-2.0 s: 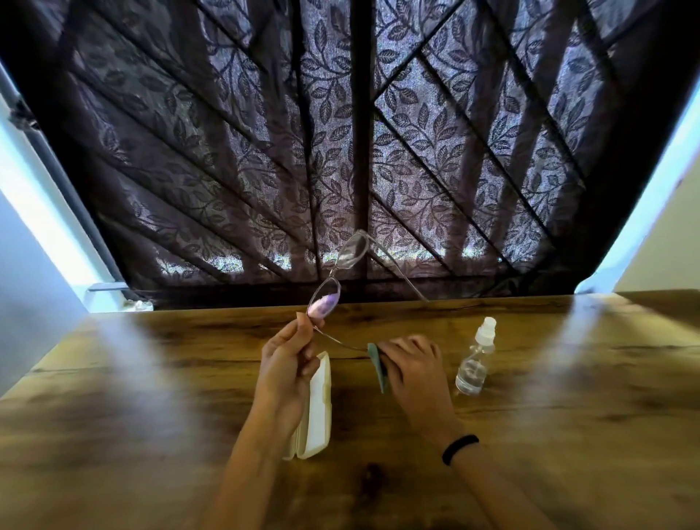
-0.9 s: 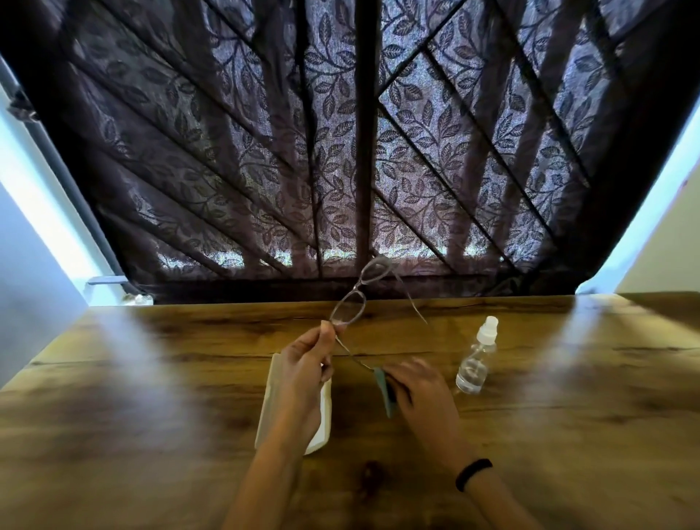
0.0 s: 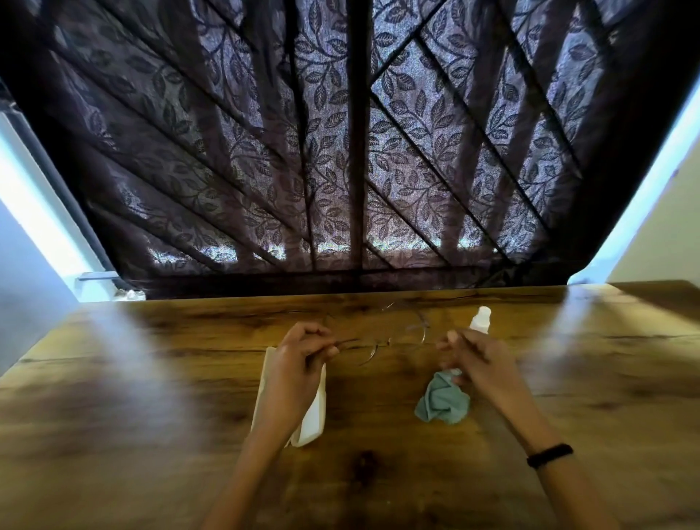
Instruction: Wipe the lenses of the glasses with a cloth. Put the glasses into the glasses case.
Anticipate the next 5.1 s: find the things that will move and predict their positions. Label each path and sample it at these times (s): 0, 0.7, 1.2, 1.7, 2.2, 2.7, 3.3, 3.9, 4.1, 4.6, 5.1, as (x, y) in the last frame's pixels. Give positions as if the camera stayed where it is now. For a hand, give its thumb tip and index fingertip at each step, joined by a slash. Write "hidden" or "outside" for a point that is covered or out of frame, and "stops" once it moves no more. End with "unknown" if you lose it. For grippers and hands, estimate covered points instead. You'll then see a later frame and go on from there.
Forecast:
clear-framed glasses: (388, 339) (383, 377) (376, 371) (382, 367) (350, 360) (292, 364) (313, 387) (318, 391) (318, 391) (319, 389) (317, 384)
left hand: (330, 348)/(342, 344) (337, 360)/(336, 338) (335, 347)/(338, 325) (346, 364)/(368, 345) (306, 365)/(308, 344) (280, 414)/(266, 367) (298, 426)/(298, 387) (298, 423)/(305, 398) (299, 421)/(302, 399) (305, 419)/(306, 396) (306, 418)/(311, 386)
right hand: (448, 333)/(439, 340) (429, 351)/(432, 339) (417, 369)/(405, 357) (415, 358)/(416, 342) (388, 346)/(385, 331) (293, 320)/(291, 317) (304, 346)/(305, 345) (310, 352)/(309, 348) (308, 351)/(309, 348) (313, 343)/(314, 344) (327, 335)/(326, 336)

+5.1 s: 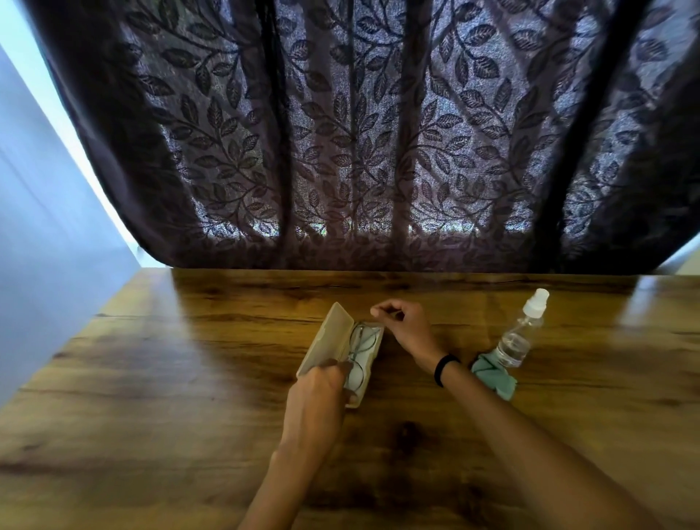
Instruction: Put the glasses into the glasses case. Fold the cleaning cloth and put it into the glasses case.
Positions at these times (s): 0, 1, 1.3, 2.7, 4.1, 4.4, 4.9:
clear-framed glasses: (360, 355) (336, 348) stops
green cleaning cloth: (494, 375) (507, 388) (506, 384) (499, 360) (452, 338) (439, 339) (481, 331)
left hand: (351, 385)/(356, 355) (479, 401)/(472, 374) (453, 369)/(456, 359) (409, 314)/(417, 308) (425, 320)/(420, 288) (418, 323)/(405, 285) (404, 303)/(411, 288)
right hand: (370, 309)/(370, 310) (499, 403)/(496, 375) (501, 379)/(498, 368) (510, 325)/(504, 328) (423, 355)/(429, 328) (437, 346)/(435, 340) (484, 294)/(480, 296)

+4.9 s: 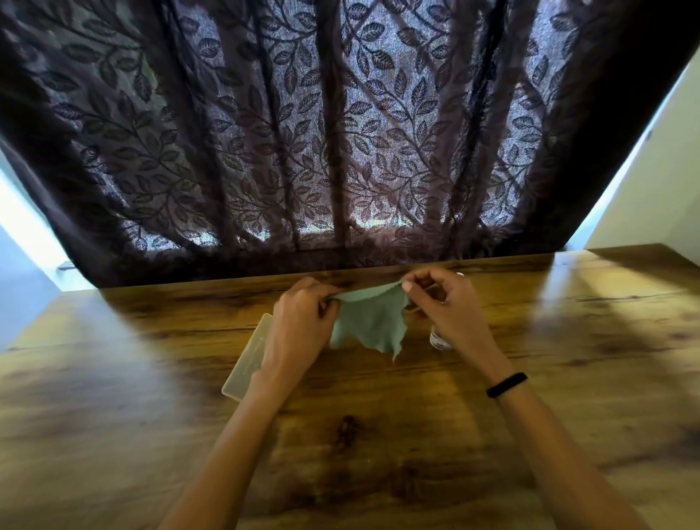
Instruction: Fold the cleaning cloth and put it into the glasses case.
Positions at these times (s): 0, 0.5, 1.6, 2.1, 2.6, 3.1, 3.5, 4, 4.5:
green cleaning cloth: (371, 317) (375, 310) (378, 370) (380, 360) (379, 359) (385, 360) (382, 359) (381, 353) (379, 343)
left hand: (334, 299)/(339, 284) (334, 312)/(344, 299) (352, 374)/(347, 373) (353, 334)/(351, 331) (344, 332)/(334, 320) (361, 364)/(359, 353) (346, 368)/(351, 361) (343, 349)/(346, 349) (345, 322)/(346, 323)
right hand: (404, 283)/(401, 285) (417, 303)/(409, 295) (403, 387)/(400, 386) (414, 341)/(409, 332) (409, 336)/(419, 335) (412, 348)/(415, 329) (426, 347)/(415, 336) (412, 373)/(407, 365) (412, 336)/(415, 320)

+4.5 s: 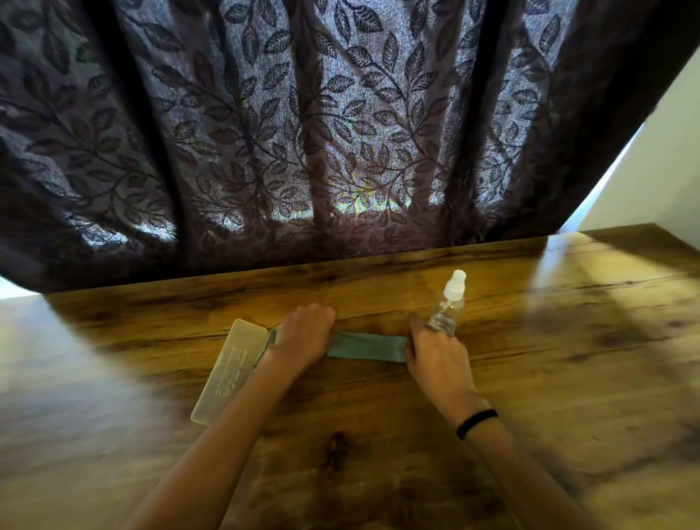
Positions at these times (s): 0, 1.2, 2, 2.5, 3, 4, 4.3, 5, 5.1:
green cleaning cloth: (367, 346) (340, 342) (343, 336) (252, 332) (255, 360) (280, 366) (291, 365) hidden hidden
translucent white glasses case: (234, 369) (234, 369) (234, 369) (234, 369) (234, 369) (258, 386) (272, 383) (282, 383) (284, 383)
left hand: (330, 324)/(331, 324) (319, 322)/(328, 314) (328, 332)/(338, 306) (247, 337)/(256, 320) (242, 359)/(239, 335) (248, 347)/(253, 343) (276, 341)/(253, 327) (297, 353)/(272, 325) (299, 353)/(274, 326)
right hand: (404, 338)/(407, 320) (331, 317)/(337, 327) (345, 335)/(354, 335) (259, 315)/(261, 309) (243, 337)/(244, 337) (281, 341)/(280, 333) (311, 355)/(309, 350) (292, 365)/(297, 356) (293, 366)/(298, 356)

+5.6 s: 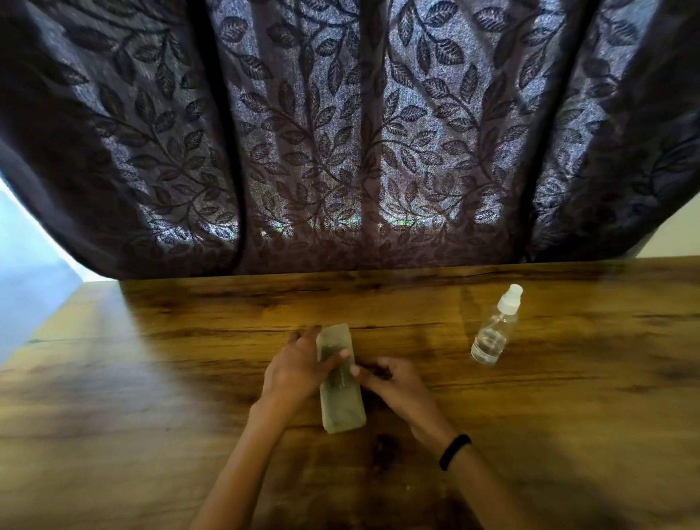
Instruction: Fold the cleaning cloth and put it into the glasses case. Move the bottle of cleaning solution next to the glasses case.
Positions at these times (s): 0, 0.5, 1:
left hand: (347, 349)/(320, 322) (387, 327)/(364, 300) (499, 318)/(494, 312)
right hand: (347, 362)/(354, 359) (412, 329)/(416, 314) (505, 337)/(517, 319)

